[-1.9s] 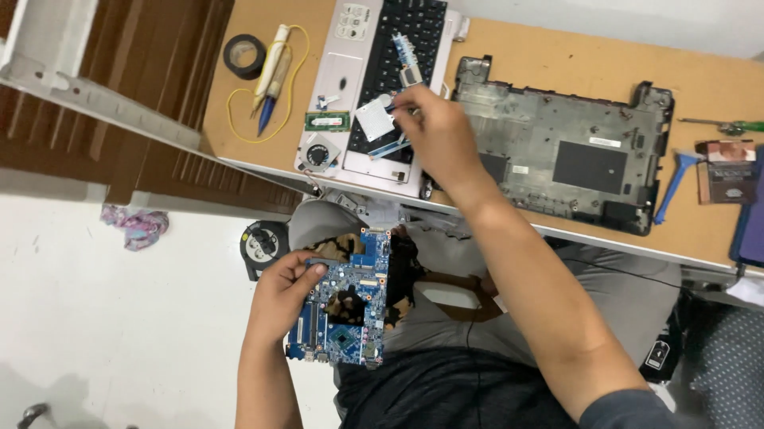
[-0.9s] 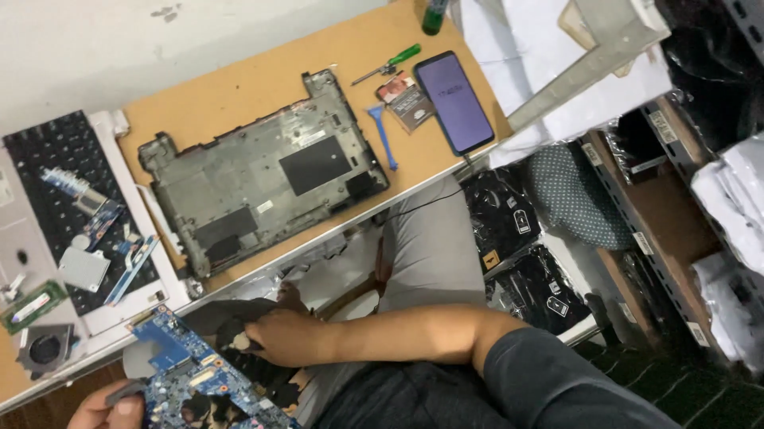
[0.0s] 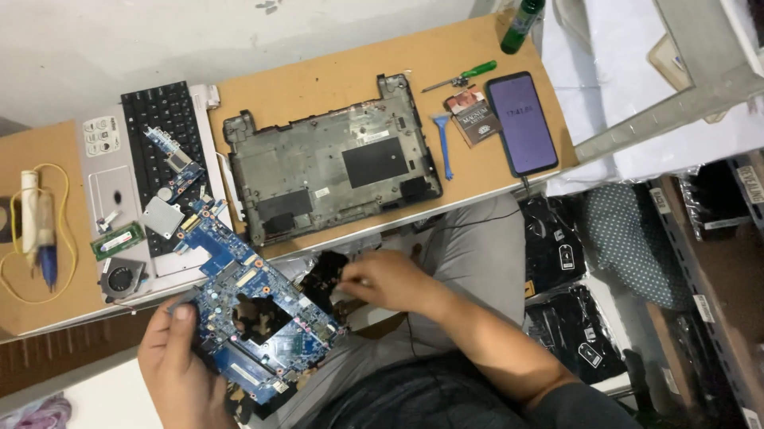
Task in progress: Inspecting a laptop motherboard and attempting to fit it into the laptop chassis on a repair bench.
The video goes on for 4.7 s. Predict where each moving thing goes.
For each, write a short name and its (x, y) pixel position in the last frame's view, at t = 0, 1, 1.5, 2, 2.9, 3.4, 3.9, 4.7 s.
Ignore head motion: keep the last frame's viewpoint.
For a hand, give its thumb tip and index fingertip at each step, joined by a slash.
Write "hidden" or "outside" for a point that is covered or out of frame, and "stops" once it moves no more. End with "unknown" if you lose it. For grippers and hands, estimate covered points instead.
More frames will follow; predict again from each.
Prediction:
large blue laptop motherboard: (254, 312) (270, 230) (310, 227) (439, 166) (411, 191) (375, 191) (376, 206) (383, 211)
small L-shaped blue daughterboard: (177, 164) (177, 164) (177, 164) (177, 164) (119, 120) (123, 219) (134, 225) (149, 236)
black and tan patterned cloth: (313, 298) (243, 351) stops
left hand: (185, 309)/(191, 295) (227, 278)/(211, 268) (249, 280)/(252, 267) (205, 243)/(207, 226) (130, 149)/(124, 145) (83, 218)/(119, 196) (137, 236)/(71, 182) (141, 255)/(198, 268)
right hand: (340, 293)/(345, 284) (361, 244)/(352, 215) (376, 231)/(372, 217) (481, 181)/(460, 162) (456, 195)/(444, 176) (427, 191)/(419, 166) (422, 203)/(411, 182) (440, 205)/(427, 181)

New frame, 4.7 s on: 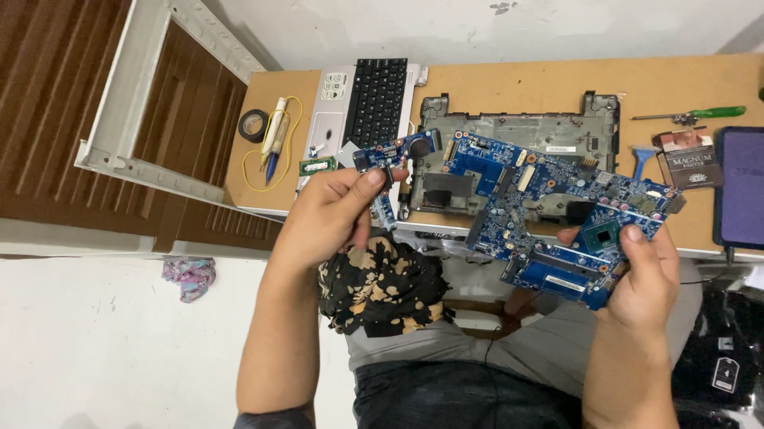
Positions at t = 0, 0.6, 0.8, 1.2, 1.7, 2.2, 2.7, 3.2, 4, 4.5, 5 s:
large blue laptop motherboard: (555, 217) (552, 233) (552, 234) (552, 235) (560, 216) (683, 220) outside outside (686, 308) (655, 315) (673, 312)
small L-shaped blue daughterboard: (384, 161) (368, 185) (371, 184) (373, 184) (353, 167) stops
small blue brush: (641, 163) (641, 163) (641, 163) (641, 163) (641, 163) (641, 163) (641, 163) (643, 153) (516, 223) (503, 255) (515, 228)
left hand: (380, 172)/(401, 199) (362, 182)/(381, 219) (365, 182)/(382, 221) (370, 183)/(383, 221) (348, 160)/(330, 191) (283, 151)/(281, 163) (467, 183)/(471, 183) (629, 202)/(656, 161) (504, 221)/(519, 231) (492, 246)/(516, 244) (506, 225)/(522, 222)
right hand: (627, 231)/(617, 204) (621, 230)/(602, 215) (623, 233)/(600, 216) (622, 233)/(600, 215) (627, 220)/(608, 203) (711, 210)/(663, 209) outside outside outside (749, 341)/(730, 319) outside/(762, 319)

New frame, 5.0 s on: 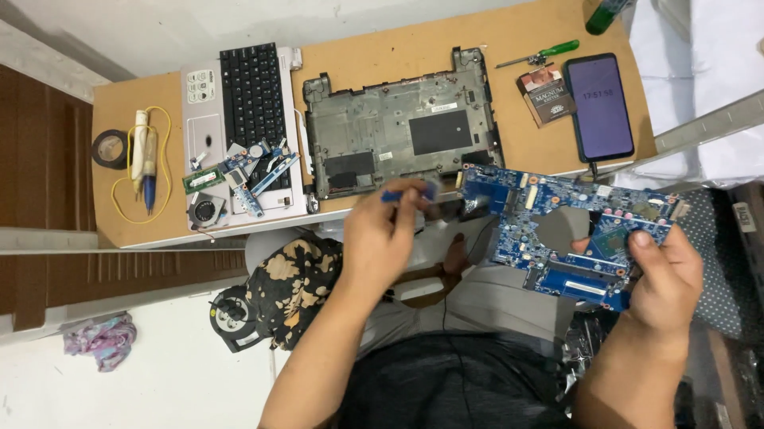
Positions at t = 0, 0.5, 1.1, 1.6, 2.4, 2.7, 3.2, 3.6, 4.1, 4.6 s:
large blue laptop motherboard: (563, 234) (577, 220) (545, 207) (497, 207) (489, 229) (498, 226) (496, 228) (492, 228) stops
small L-shaped blue daughterboard: (241, 179) (241, 179) (241, 179) (222, 148) (315, 223) (322, 223) (323, 219) (319, 218) (323, 220) (316, 220)
small blue brush: (409, 194) (334, 109) (336, 129) stops
left hand: (403, 194)/(419, 187) (369, 136)/(345, 104) (245, 170)/(232, 150) (227, 157)/(220, 144) (320, 219)/(336, 195) (329, 220)/(343, 197) (330, 216)/(343, 194) (327, 214)/(341, 193) (332, 217)/(346, 196) (325, 218)/(339, 196)
right hand: (636, 236)/(625, 220) (635, 226)/(615, 209) (600, 208)/(579, 206) (550, 199)/(540, 185) (548, 212)/(532, 196) (555, 211)/(536, 198) (555, 212)/(536, 199) (550, 212)/(534, 198) (547, 211)/(530, 195) (544, 207)/(526, 193)

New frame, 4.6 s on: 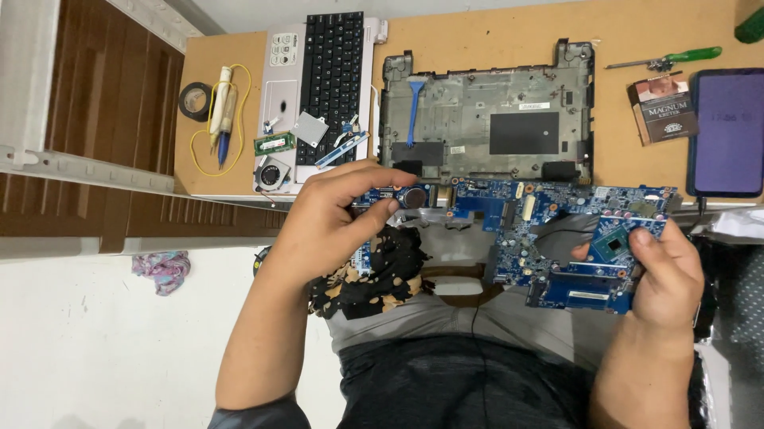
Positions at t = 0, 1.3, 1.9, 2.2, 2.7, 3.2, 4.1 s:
large blue laptop motherboard: (557, 241) (558, 241) (552, 243) (547, 242) (543, 240) (546, 219) (546, 111)
small L-shaped blue daughterboard: (384, 205) (394, 204) (394, 212) (393, 213) (393, 214) (398, 183) (420, 92)
left hand: (394, 204)/(412, 184) (405, 203)/(422, 184) (407, 210)/(423, 192) (405, 213)/(420, 193) (407, 213)/(421, 194) (399, 173)/(411, 141) (409, 231)/(424, 222)
right hand: (636, 232)/(613, 211) (637, 235)/(616, 213) (627, 232)/(607, 211) (614, 229)/(597, 217) (610, 227)/(593, 212) (611, 212)/(595, 205) (630, 90)/(628, 87)

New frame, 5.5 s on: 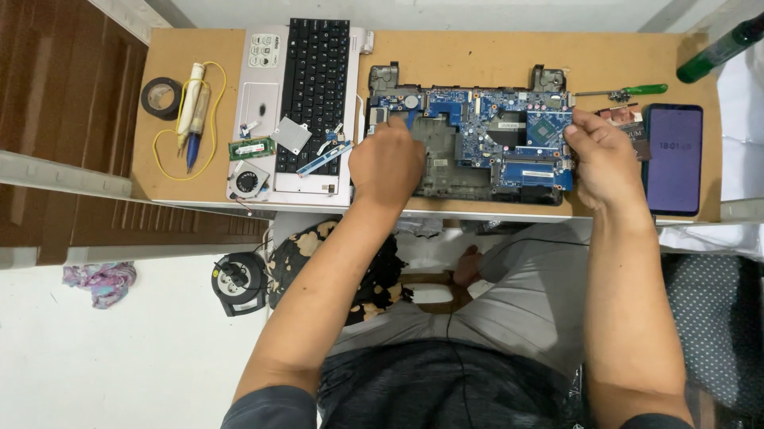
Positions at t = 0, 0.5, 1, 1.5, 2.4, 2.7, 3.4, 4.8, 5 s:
large blue laptop motherboard: (509, 132) (509, 130) (509, 132) (512, 132) (606, 123) (503, 151) (500, 158) (511, 153) (509, 145)
small L-shaped blue daughterboard: (389, 105) (388, 108) (393, 111) (395, 112) (497, 56) (550, 26) (361, 145) (386, 164) (383, 154)
small blue brush: (409, 120) (449, 283) (436, 271) (430, 255) (461, 260) (399, 193) (360, 206) (383, 243) (396, 254)
left hand: (407, 142)/(395, 147) (438, 293)/(430, 298) (431, 277)/(428, 281) (428, 266)/(421, 267) (446, 281)/(455, 279) (404, 192)/(422, 211) (364, 191)/(380, 170) (407, 232)/(432, 219) (421, 260)/(443, 254)
right hand: (570, 127)/(571, 110) (570, 126)/(572, 111) (572, 126)/(579, 109) (574, 127)/(578, 111) (617, 192)/(624, 167) (497, 229)/(515, 211) (556, 181)/(544, 177) (565, 151)/(552, 151) (560, 142)/(550, 142)

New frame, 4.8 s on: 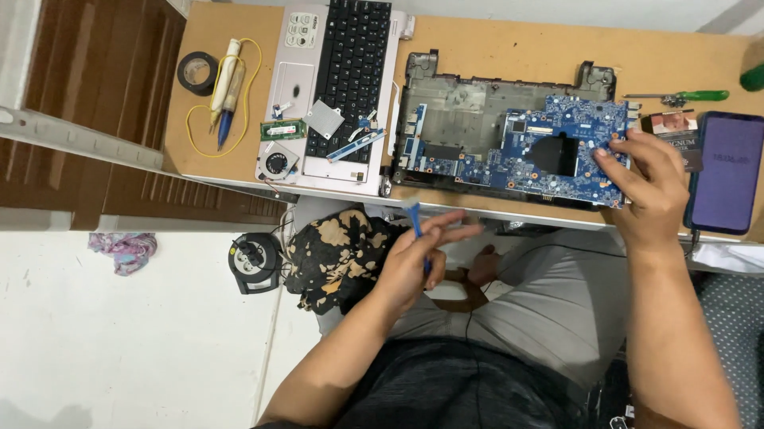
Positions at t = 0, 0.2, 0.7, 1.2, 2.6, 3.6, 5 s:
large blue laptop motherboard: (552, 153) (550, 144) (546, 144) (601, 138) (460, 166) (455, 126) (458, 127)
small L-shaped blue daughterboard: (418, 155) (416, 144) (412, 144) (436, 84) (620, 142) (589, 119) (596, 124)
small blue brush: (419, 236) (430, 250) (431, 251) (433, 255) (427, 89) (441, 42) (472, 54)
left hand: (437, 226)/(463, 215) (447, 256)/(470, 252) (445, 256)/(463, 255) (448, 258)/(466, 254) (447, 120)/(433, 148) (453, 71)/(450, 76) (470, 63)/(466, 60)
right hand: (611, 155)/(598, 154) (607, 145)/(597, 145) (601, 144)/(590, 144) (651, 162)/(658, 150) (617, 228)/(603, 219) (625, 171)/(617, 156) (615, 171)/(614, 161)

